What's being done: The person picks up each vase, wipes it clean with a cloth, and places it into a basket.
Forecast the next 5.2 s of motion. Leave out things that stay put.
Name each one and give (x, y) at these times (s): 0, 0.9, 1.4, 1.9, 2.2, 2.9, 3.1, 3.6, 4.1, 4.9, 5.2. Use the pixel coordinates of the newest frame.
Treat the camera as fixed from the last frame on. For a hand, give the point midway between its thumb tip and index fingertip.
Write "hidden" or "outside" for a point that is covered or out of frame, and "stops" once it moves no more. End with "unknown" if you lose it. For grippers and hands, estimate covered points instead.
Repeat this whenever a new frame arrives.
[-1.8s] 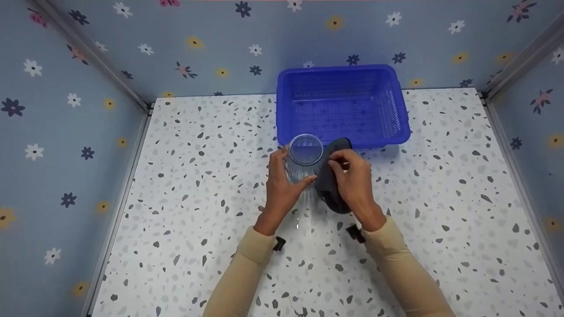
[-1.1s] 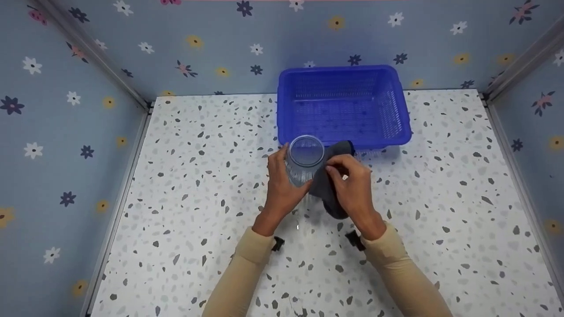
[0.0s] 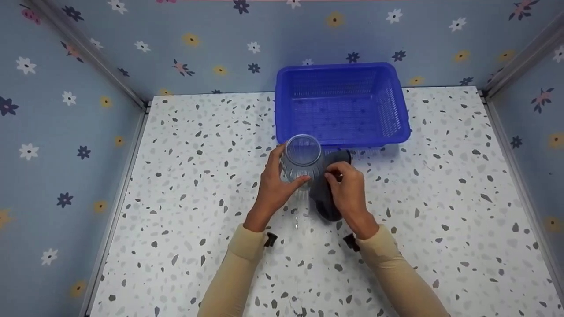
dark gray folded cloth: (328, 186) (327, 187) (328, 177) (329, 181) (328, 188) (327, 191) (328, 186) (328, 177) (328, 187) (328, 185) (329, 174)
right hand: (320, 167) (320, 167) (317, 154) (320, 161) (318, 170) (317, 172) (320, 166) (318, 156) (319, 168) (320, 165) (318, 152)

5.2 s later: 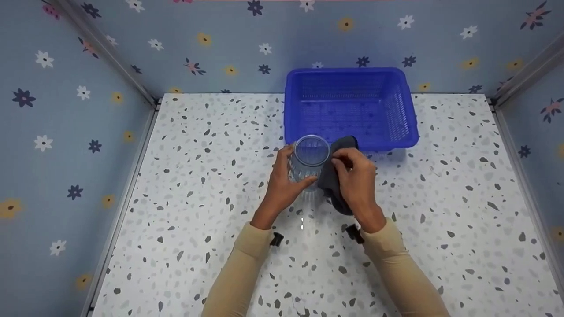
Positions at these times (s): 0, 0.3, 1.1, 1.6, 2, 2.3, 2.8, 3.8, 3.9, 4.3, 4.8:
dark gray folded cloth: (337, 175) (337, 176) (334, 191) (337, 183) (337, 176) (337, 179) (334, 189) (336, 178) (336, 178) (336, 178) (336, 186)
right hand: (327, 153) (329, 154) (324, 174) (330, 162) (328, 154) (328, 158) (325, 172) (326, 155) (326, 155) (326, 155) (328, 166)

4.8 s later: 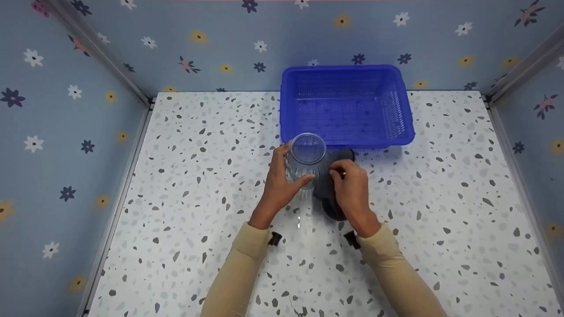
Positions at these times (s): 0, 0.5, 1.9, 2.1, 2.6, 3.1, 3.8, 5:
dark gray folded cloth: (332, 184) (330, 191) (333, 175) (334, 176) (334, 176) (353, 186) (361, 204) (362, 189)
right hand: (325, 165) (319, 174) (325, 150) (333, 142) (334, 145) (357, 154) (369, 187) (374, 164)

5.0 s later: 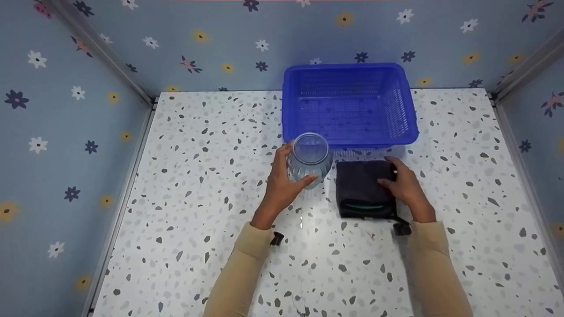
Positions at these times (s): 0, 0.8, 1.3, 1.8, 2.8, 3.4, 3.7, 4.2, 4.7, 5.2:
clear glass vase: (309, 161) (309, 161) (310, 161) (310, 160) (311, 143) (314, 115) (324, 104) (336, 105) (336, 110) (339, 117)
left hand: (299, 157) (299, 157) (300, 157) (303, 157) (303, 140) (307, 115) (316, 103) (332, 100) (336, 107) (349, 110)
right hand: (377, 164) (388, 135) stops

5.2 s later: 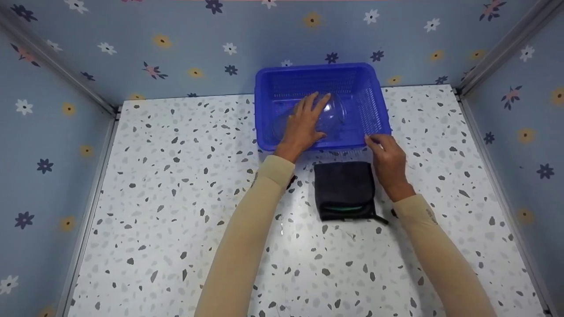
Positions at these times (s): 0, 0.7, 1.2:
left hand: (322, 112) (326, 118) (315, 125)

